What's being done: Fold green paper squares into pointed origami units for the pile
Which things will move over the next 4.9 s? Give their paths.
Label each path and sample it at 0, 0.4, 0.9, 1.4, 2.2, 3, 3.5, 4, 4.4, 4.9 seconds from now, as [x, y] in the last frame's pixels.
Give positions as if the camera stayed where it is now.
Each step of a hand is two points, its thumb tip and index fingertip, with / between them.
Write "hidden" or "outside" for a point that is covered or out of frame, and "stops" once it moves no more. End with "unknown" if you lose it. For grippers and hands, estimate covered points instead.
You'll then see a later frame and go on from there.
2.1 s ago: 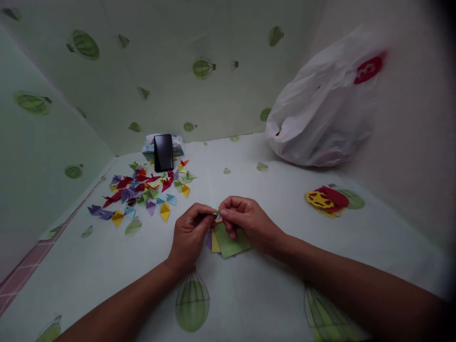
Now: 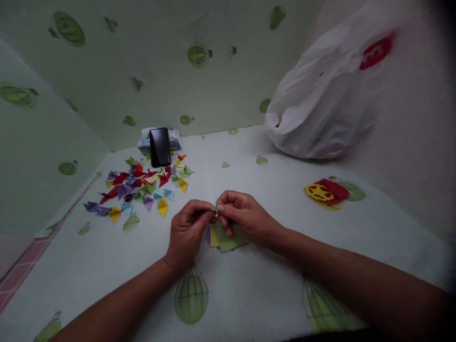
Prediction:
right hand: [215, 206]/[221, 212] [214, 208]/[223, 213] [217, 208]/[219, 203] [222, 208]/[221, 209] [223, 211]/[219, 213] [220, 207]/[220, 211] stops

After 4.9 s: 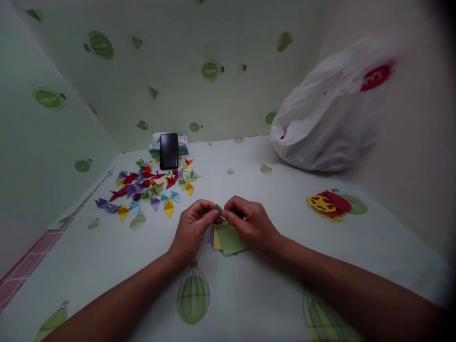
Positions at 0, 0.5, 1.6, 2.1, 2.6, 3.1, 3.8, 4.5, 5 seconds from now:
right hand: [224, 212]/[228, 219] [225, 210]/[226, 214] [225, 206]/[223, 211] [223, 209]/[226, 212] stops

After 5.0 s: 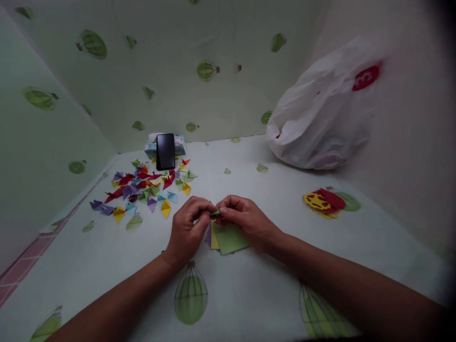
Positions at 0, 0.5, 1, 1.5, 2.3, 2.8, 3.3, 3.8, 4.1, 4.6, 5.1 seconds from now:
left hand: [209, 210]/[216, 213] [216, 211]/[216, 207] [218, 214]/[217, 206] [217, 215]/[215, 207] [216, 215]/[216, 209] [213, 214]/[214, 211] [215, 212]/[215, 208] [215, 214]/[215, 208] [220, 215]/[217, 211] [217, 210]/[212, 210] [217, 210]/[214, 211]

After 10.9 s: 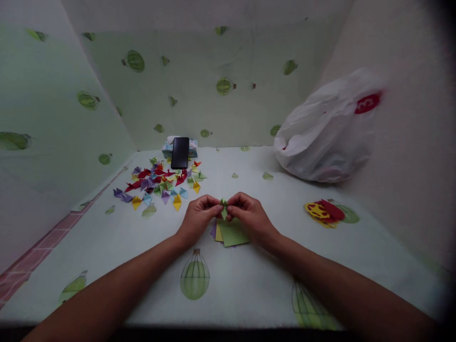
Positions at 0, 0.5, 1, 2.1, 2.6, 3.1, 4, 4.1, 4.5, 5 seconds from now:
small green folded origami unit: [224, 209] [206, 192] [164, 211] hidden [161, 202] [161, 202] [161, 202] [161, 202] [164, 208] [170, 215]
left hand: [224, 207]/[221, 207] [205, 191]/[200, 191] [161, 212]/[162, 214] [176, 212]/[179, 210] [182, 223]/[187, 219] [164, 223]/[166, 209] [158, 218]/[160, 217] [153, 209]/[152, 205] [160, 206]/[161, 208] [165, 212]/[166, 213]
right hand: [226, 207]/[229, 207] [233, 198]/[235, 202] [231, 202]/[233, 205] [234, 199]/[236, 201] [232, 201]/[234, 205] [231, 200]/[233, 204] [229, 234]/[228, 217] [229, 233]/[228, 217] [228, 211]/[230, 207] [187, 219]/[183, 224]

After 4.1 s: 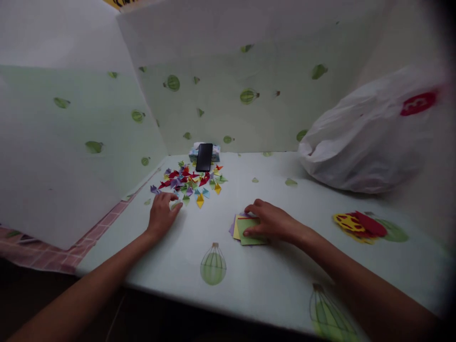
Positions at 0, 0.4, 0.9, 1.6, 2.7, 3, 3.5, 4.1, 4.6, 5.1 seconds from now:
small green folded origami unit: [187, 199] [189, 204] [194, 210] [192, 206] [193, 210] stops
left hand: [180, 203]/[180, 200] [186, 202]/[187, 204] [190, 207]/[191, 208] [190, 208]/[193, 207] [191, 209]/[194, 210] stops
right hand: [246, 232]/[246, 218] [247, 212]/[248, 209] [209, 215]/[205, 218] [194, 205]/[195, 207] [197, 207]/[195, 209] [198, 207]/[194, 210] [198, 207]/[195, 211] [195, 206]/[197, 209] stops

